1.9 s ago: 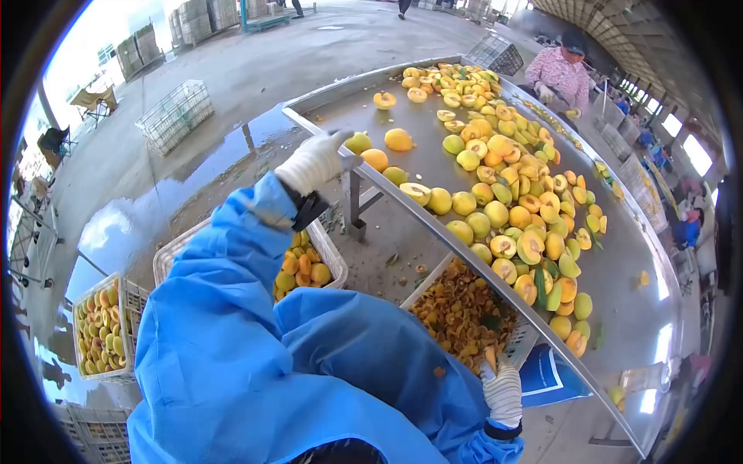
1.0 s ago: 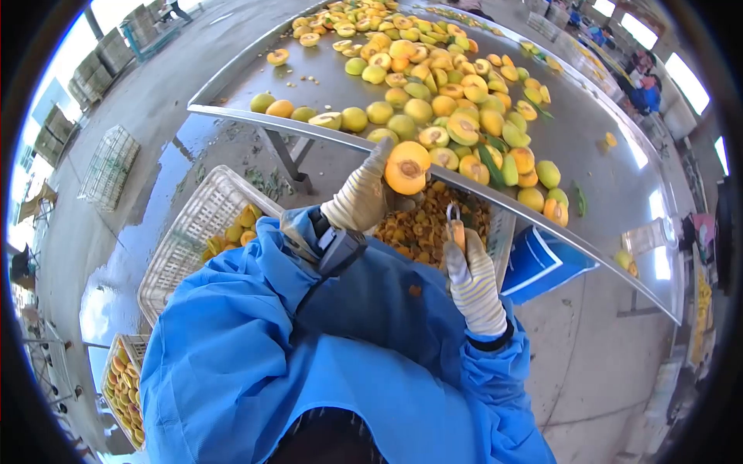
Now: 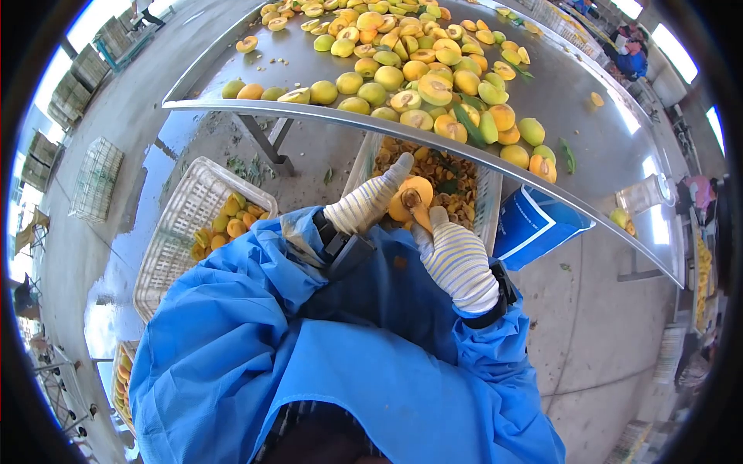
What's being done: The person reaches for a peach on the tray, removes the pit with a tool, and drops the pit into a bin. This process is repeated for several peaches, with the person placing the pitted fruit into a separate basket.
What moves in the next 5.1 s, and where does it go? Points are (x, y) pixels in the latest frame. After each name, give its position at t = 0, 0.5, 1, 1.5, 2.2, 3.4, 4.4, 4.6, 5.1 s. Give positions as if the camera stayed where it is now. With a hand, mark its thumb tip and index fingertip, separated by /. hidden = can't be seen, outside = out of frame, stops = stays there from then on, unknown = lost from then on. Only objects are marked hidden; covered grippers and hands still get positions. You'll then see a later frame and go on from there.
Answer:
pitting tool with orange handle: (419, 212) (431, 211) (424, 234) (409, 226) (464, 218) (434, 203) (420, 209) (421, 208) (422, 228)
orange peach half: (410, 197) (422, 187) (413, 195) (409, 194) hidden hidden hidden hidden hidden
yellow-green peach half: (324, 93) (324, 93) (324, 93) (324, 93) (324, 93) (419, 181) (409, 193) (409, 192) (415, 192)
left hand: (409, 158)/(418, 174) (412, 165)/(427, 178) (408, 162)/(427, 173) (408, 153)/(435, 182) (255, 175)/(251, 152) (401, 146)/(427, 152) (405, 158)/(422, 166) (410, 154)/(424, 171) (418, 159)/(431, 177)
right hand: (418, 228)/(434, 225) (418, 221)/(427, 209) (431, 214)/(413, 246) (428, 213)/(406, 240) (460, 226)/(467, 214) (429, 219)/(444, 214) (414, 230)/(423, 225) (416, 223)/(432, 218) (429, 215)/(414, 247)

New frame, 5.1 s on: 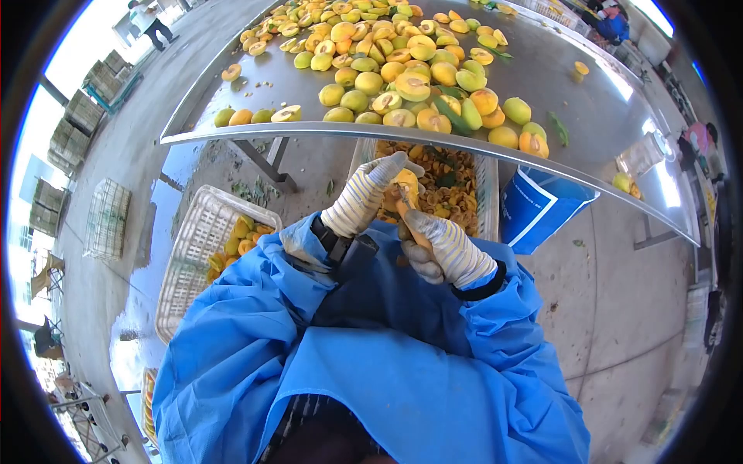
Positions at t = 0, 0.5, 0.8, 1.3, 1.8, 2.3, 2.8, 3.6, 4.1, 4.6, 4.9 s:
pitting tool with orange handle: (411, 220) (404, 216) (459, 180) (461, 204) (443, 209) (424, 192) (410, 202) (406, 203) (404, 202) (403, 220) (407, 226)
yellow-green peach half: (403, 188) (407, 184) (387, 179) hidden hidden hidden hidden hidden hidden hidden hidden
yellow peach half: (287, 114) (287, 114) (287, 114) (287, 114) (296, 107) (369, 151) (398, 184) (391, 187) (397, 184) (402, 185) (401, 192)
left hand: (397, 155)/(416, 171) (394, 149)/(425, 164) (385, 155)/(395, 148) (230, 234)/(216, 218) (304, 115)/(286, 112) (335, 116)/(372, 123) (378, 149)/(406, 161) (367, 149)/(395, 160) (382, 160)/(406, 165) (392, 157)/(406, 162) (395, 157)/(415, 171)
right hand: (415, 206)/(407, 240) (421, 205)/(401, 236) (450, 194)/(466, 188) (456, 213)/(467, 206) (435, 216)/(449, 210) (414, 211)/(428, 204) (408, 218)/(423, 215) (397, 219)/(412, 212) (398, 209)/(397, 226) (409, 203)/(399, 233) (411, 208)/(400, 238)

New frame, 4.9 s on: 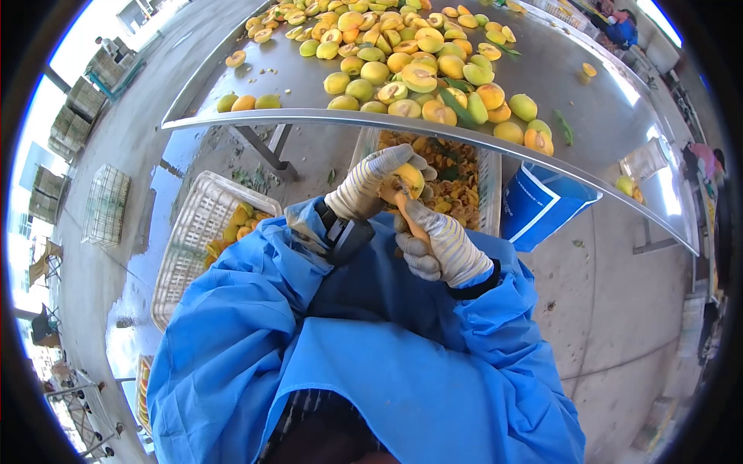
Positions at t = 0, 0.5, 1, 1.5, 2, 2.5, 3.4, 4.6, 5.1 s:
pitting tool with orange handle: (410, 216) (415, 205) (413, 211) (424, 195) (466, 209) (428, 213) (432, 212) (440, 190) (475, 167)
yellow peach half: (405, 182) (409, 170) (406, 176) (399, 159) hidden hidden hidden hidden hidden
orange peach half: (244, 103) (244, 103) (244, 103) (244, 103) (244, 103) (251, 109) hidden (292, 94) (292, 94)
orange peach half: hidden hidden hidden hidden hidden hidden hidden (367, 46) (440, 166)
left hand: (400, 146)/(420, 162) (406, 158)/(427, 151) (401, 164)/(428, 154) (372, 128)/(411, 127) (273, 195)/(276, 181) (263, 90)/(245, 88) (371, 8)/(361, 4) (370, 55)/(371, 37) (427, 175)/(438, 134)
right hand: (415, 198)/(403, 228) (431, 191)/(413, 222) (428, 195)/(408, 225) (442, 186)/(416, 214) (457, 218)/(471, 205) (418, 222)/(436, 211) (422, 219)/(437, 217) (431, 197)/(432, 199) (460, 171)/(450, 164)

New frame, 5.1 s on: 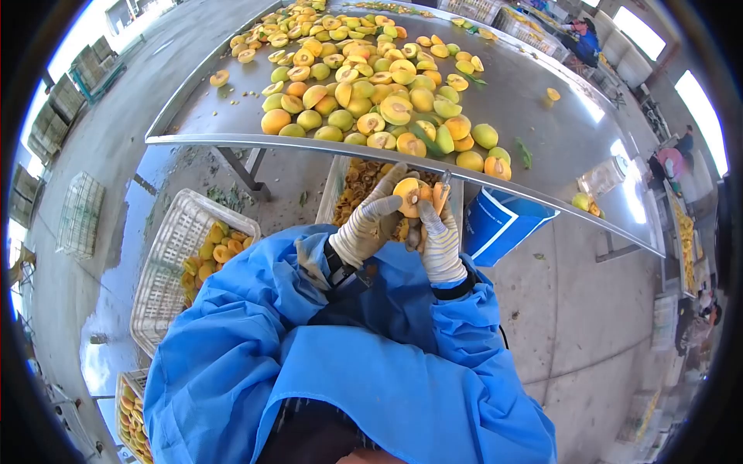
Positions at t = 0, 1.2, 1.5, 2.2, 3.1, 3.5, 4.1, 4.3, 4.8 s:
pitting tool with orange handle: (440, 196) (415, 232) (406, 209) (399, 213) (398, 218) (389, 220) (393, 235) (389, 233) (426, 205)
orange peach half: (410, 196) (372, 184) (381, 194) (388, 202) (385, 204) (385, 198) (392, 207) (393, 211) (385, 205)
left hand: (400, 205)/(408, 168) (364, 165)/(373, 158) (367, 170)/(385, 169) (378, 173)/(399, 182) (371, 175)/(392, 183) (368, 172)/(393, 184) (388, 176)/(407, 191) (390, 181)/(407, 195) (376, 168)/(394, 171)
right hand: (427, 200)/(418, 193) (410, 236)/(424, 231) (401, 220)/(408, 218) (391, 225)/(399, 225) (393, 231)/(407, 226) (387, 226)/(382, 243) (398, 222)/(388, 252) (389, 230)/(382, 251) (425, 204)/(414, 215)

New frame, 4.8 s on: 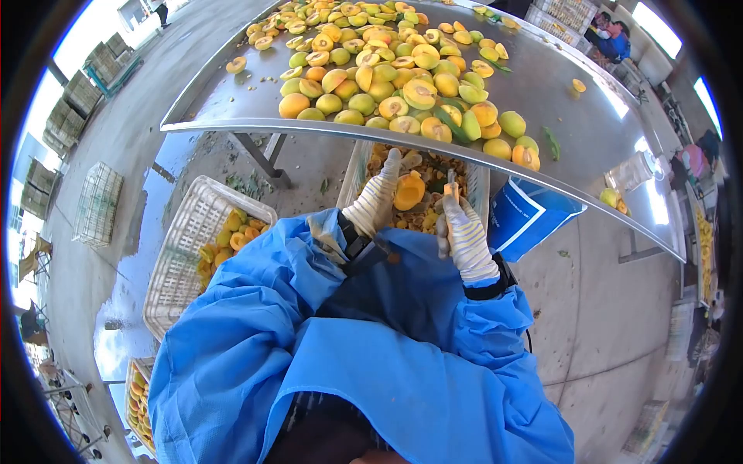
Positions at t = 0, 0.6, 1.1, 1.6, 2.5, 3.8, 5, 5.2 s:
pitting tool with orange handle: (452, 193) (457, 195) (440, 209) (441, 210) (426, 205) (416, 225) (417, 220) (442, 207)
orange peach half: (407, 191) (376, 195) hidden hidden hidden hidden hidden hidden
left hand: (398, 152)/(418, 157) (385, 192)/(378, 153) (239, 190)/(231, 169) (319, 83)/(320, 80) (389, 152)/(404, 153) (402, 158)/(419, 178) (404, 154)/(425, 175) (389, 150)/(412, 162)
right hand: (450, 192)/(438, 204) (445, 207)/(462, 202) (429, 225)/(447, 213) (428, 221)/(443, 210) (417, 217)/(431, 215) (423, 208)/(408, 236) (429, 208)/(411, 233) (447, 198)/(430, 216)

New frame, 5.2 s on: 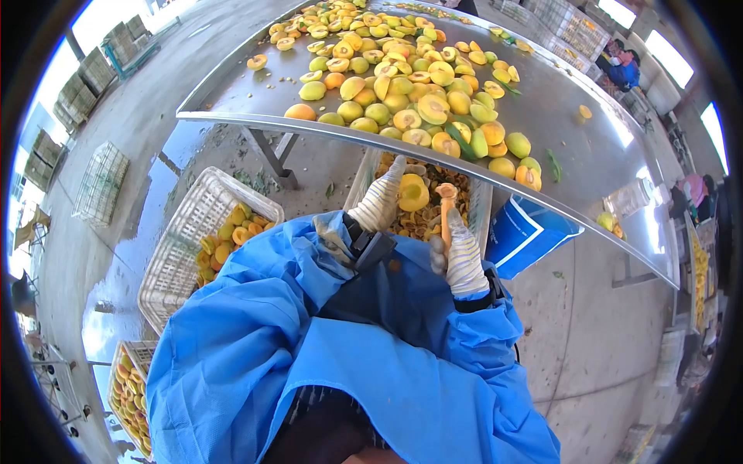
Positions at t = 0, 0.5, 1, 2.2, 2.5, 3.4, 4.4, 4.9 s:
pitting tool with orange handle: (447, 217) (459, 223) (444, 226) (415, 222) (422, 223) (432, 220) (433, 223) (433, 226)
yellow-orange peach half: hidden hidden hidden (407, 211) (414, 213) (427, 202) stops
left hand: (401, 159)/(422, 172) (290, 194)/(293, 175) (369, 86)/(354, 81) (404, 177)/(412, 177) (417, 195)/(419, 190) (417, 182)/(428, 182) (416, 180)/(428, 179) (434, 192)/(437, 186)
right hand: (452, 208)/(434, 225) (456, 233)/(465, 202) (439, 232)/(451, 209) (419, 237)/(429, 234) (418, 237)/(432, 232) (422, 233)/(433, 225) (423, 232)/(425, 222) (421, 233)/(425, 234)

